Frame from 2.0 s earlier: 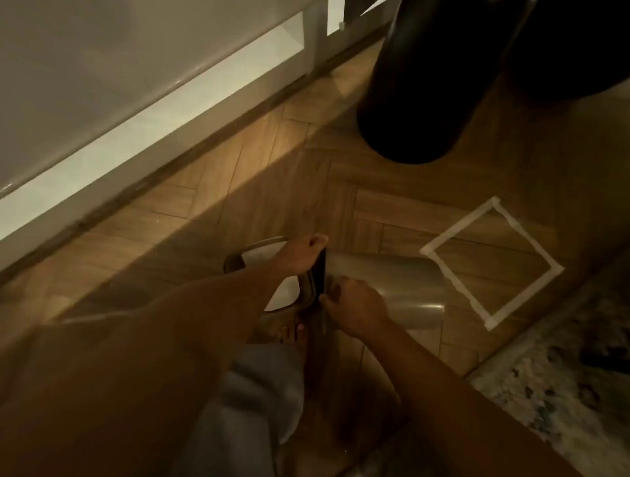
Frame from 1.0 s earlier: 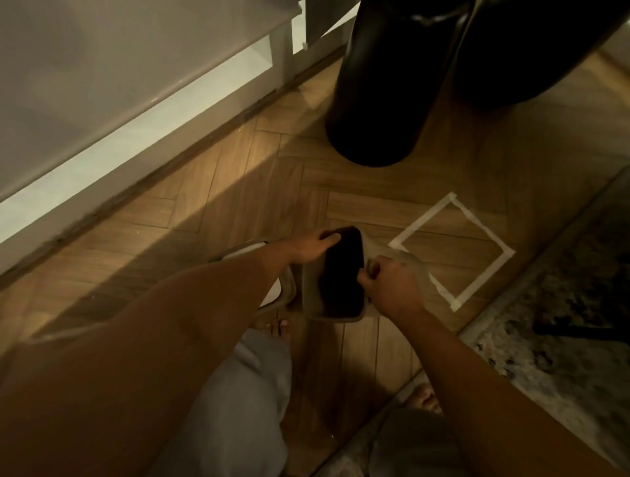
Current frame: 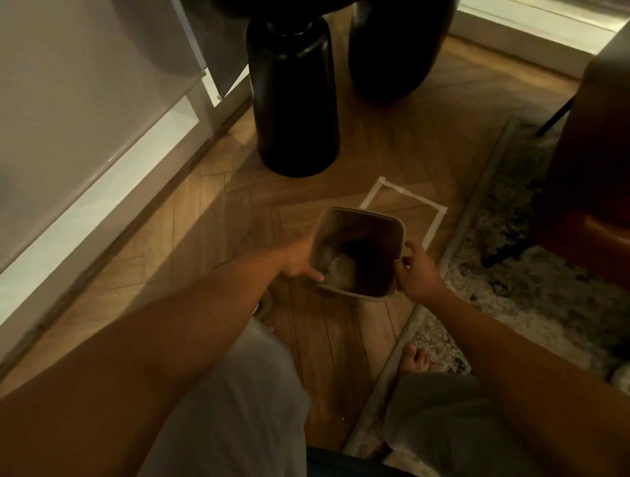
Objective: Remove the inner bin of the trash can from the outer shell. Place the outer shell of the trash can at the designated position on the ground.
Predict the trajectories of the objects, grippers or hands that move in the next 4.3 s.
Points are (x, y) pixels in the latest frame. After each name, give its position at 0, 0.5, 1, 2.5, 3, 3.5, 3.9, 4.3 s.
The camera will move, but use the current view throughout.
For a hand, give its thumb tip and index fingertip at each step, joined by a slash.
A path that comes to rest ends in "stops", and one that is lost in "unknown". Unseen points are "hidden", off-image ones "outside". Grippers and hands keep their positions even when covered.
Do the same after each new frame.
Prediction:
beige plastic trash can body: (357, 253) (371, 271) (368, 276) (363, 266) stops
beige trash can lid with white swing flap: (263, 305) hidden hidden (239, 299) (245, 306) (250, 287) (263, 245) (281, 223)
left hand: (325, 281)/(324, 226) (334, 294)/(344, 235) (327, 297)/(336, 239) (200, 286)/(191, 287) unknown
right hand: (396, 259)/(400, 244) (390, 307)/(408, 260) (385, 324)/(403, 268) (244, 269)/(254, 247) (246, 294)/(256, 274) (242, 268)/(250, 265) (231, 241)/(242, 229) (269, 234)/(262, 232)

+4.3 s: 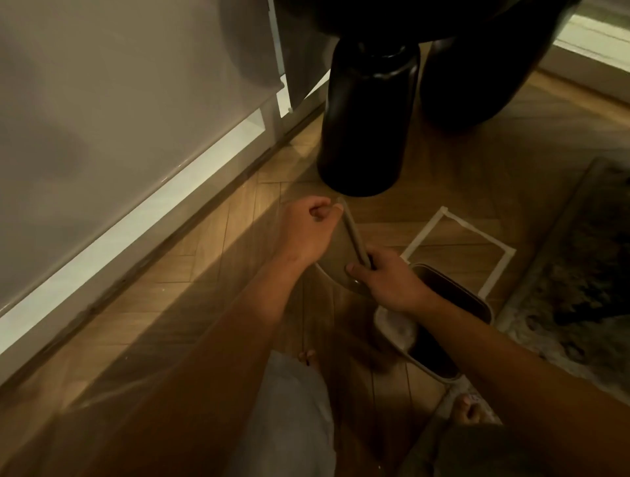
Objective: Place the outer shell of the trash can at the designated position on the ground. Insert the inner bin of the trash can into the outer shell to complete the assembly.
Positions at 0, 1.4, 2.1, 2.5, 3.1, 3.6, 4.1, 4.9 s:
beige trash can lid with white swing flap: (342, 246) (445, 294) (441, 311) (437, 310) (436, 312) (436, 312) (437, 315) (443, 314)
left hand: (337, 205)/(331, 202) (420, 271)/(404, 262) (423, 291)/(405, 268) (413, 292)/(400, 269) (413, 297)/(398, 270) (423, 290)/(406, 262) (435, 273)/(422, 260) (430, 280)/(411, 270)
right hand: (349, 265)/(343, 262) (498, 333)/(497, 344) (491, 348)/(488, 352) (490, 349)/(486, 350) (480, 352)/(481, 360) (496, 316)/(492, 309) (477, 303)/(481, 288) (471, 323)/(492, 313)

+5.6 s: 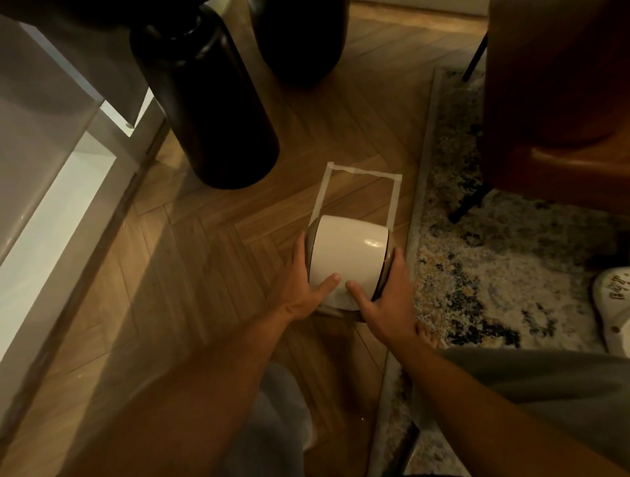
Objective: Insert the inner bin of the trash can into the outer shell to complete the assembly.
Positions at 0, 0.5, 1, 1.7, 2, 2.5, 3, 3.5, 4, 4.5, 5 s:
beige plastic trash can body: hidden hidden hidden hidden (358, 234) (361, 203) (364, 183) (362, 183) (361, 187) stops
beige trash can lid with white swing flap: (348, 262) (348, 257) (352, 236) (367, 190) (368, 184) (368, 152) (371, 128) (369, 130) (369, 135) stops
left hand: (340, 275)/(303, 229) (331, 263)/(302, 231) (327, 230)/(313, 217) (333, 182)/(324, 173) (333, 180)/(324, 169) (340, 146)/(331, 136) (342, 123)/(337, 113) (352, 119)/(342, 117) (343, 171)/(329, 136) (343, 176)/(334, 143) (338, 172)/(331, 142)
right hand: (347, 281)/(394, 245) (342, 298)/(397, 255) (348, 276)/(400, 232) (364, 223)/(411, 180) (367, 215)/(413, 170) (369, 179)/(412, 137) (372, 155)/(404, 125) (379, 148)/(400, 116) (385, 174)/(399, 139) (389, 179)/(402, 149) (390, 177)/(402, 143)

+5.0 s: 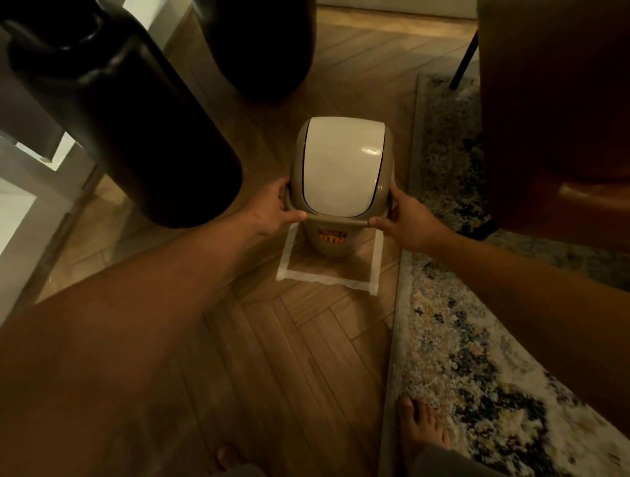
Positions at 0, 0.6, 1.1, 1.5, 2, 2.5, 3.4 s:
right hand: (370, 220)/(383, 174) (369, 212)/(381, 169) (375, 213)/(382, 182) (377, 215)/(390, 181) (375, 215)/(385, 190) (369, 218)/(379, 182) (369, 210)/(384, 178)

